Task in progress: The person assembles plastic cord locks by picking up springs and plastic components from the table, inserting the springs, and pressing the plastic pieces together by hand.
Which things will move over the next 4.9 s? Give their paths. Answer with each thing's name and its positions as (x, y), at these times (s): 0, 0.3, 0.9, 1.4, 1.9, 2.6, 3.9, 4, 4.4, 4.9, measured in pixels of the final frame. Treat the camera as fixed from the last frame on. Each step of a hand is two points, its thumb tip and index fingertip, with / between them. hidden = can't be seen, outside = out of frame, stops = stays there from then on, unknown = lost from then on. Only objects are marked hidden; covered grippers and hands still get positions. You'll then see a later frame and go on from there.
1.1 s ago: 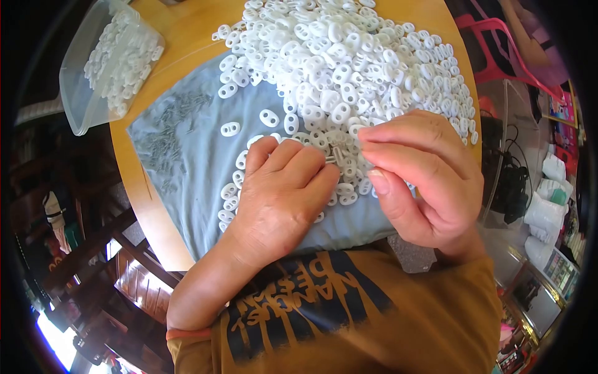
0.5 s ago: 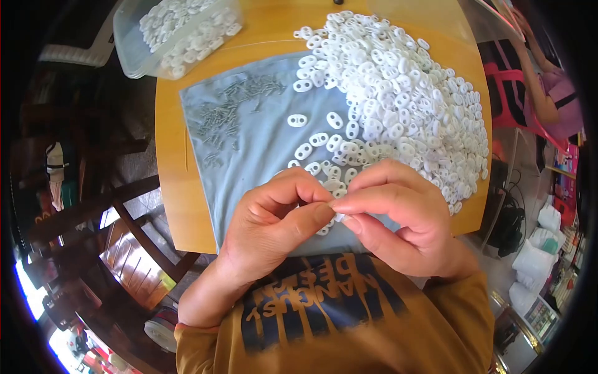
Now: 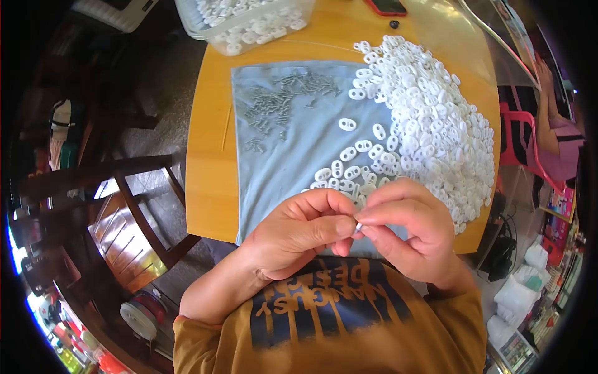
white oval cord lock housing: (359, 226) (336, 222) (302, 218) (290, 205) (273, 203) (233, 168) hidden hidden hidden (294, 209)
small metal spring: hidden hidden hidden (303, 106) (304, 115) (306, 129) hidden hidden (306, 210) (303, 211)
left hand: (345, 222)/(354, 218) (328, 228)/(333, 217) (292, 222)/(293, 212) (280, 213)/(276, 202) (274, 209)/(258, 205) (226, 197)/(222, 193) (295, 222)/(304, 212) (296, 222)/(303, 214) (296, 213)/(298, 203) (288, 219)/(287, 200)
right hand: (369, 226)/(363, 219) (355, 216)/(350, 206) (323, 114)/(330, 111) (313, 107)/(319, 105) (318, 120)/(324, 118) (312, 133)/(317, 125) (315, 221)/(314, 215) (315, 222)/(311, 215) (318, 211)/(309, 206) (313, 214)/(310, 212)

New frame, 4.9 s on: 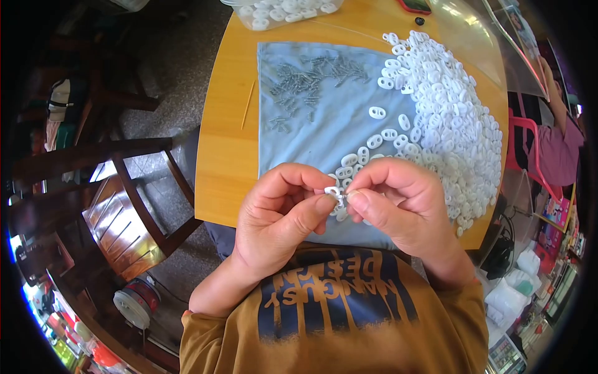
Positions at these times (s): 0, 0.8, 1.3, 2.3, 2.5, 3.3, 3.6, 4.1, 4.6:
white oval cord lock housing: (333, 193) (325, 189) (328, 190) (330, 200) (326, 196) (310, 196) (280, 182) (295, 184) (325, 190)
small metal spring: (344, 194) (335, 192) (334, 193) (333, 198) (333, 199) (320, 197) (288, 180) (304, 186) hidden
white oval two-hole cord lock insert: (377, 112) (377, 112) (377, 112) (377, 112) (377, 112) (377, 112) (377, 112) (380, 131) (347, 173)
left hand: (326, 204)/(326, 183) (319, 199)/(320, 183) (320, 204)/(319, 186) (320, 208)/(318, 194) (318, 206)/(317, 193) (300, 199)/(299, 188) (273, 182)/(270, 174) (285, 186)/(283, 174) (311, 192)/(314, 178)
right hand: (356, 199)/(351, 196) (347, 200)/(349, 192) (344, 199)/(347, 193) (338, 203)/(340, 200) (338, 203)/(338, 197) (364, 184)/(363, 175) (395, 114)/(397, 108) (383, 135)/(379, 122) (360, 174)/(352, 163)

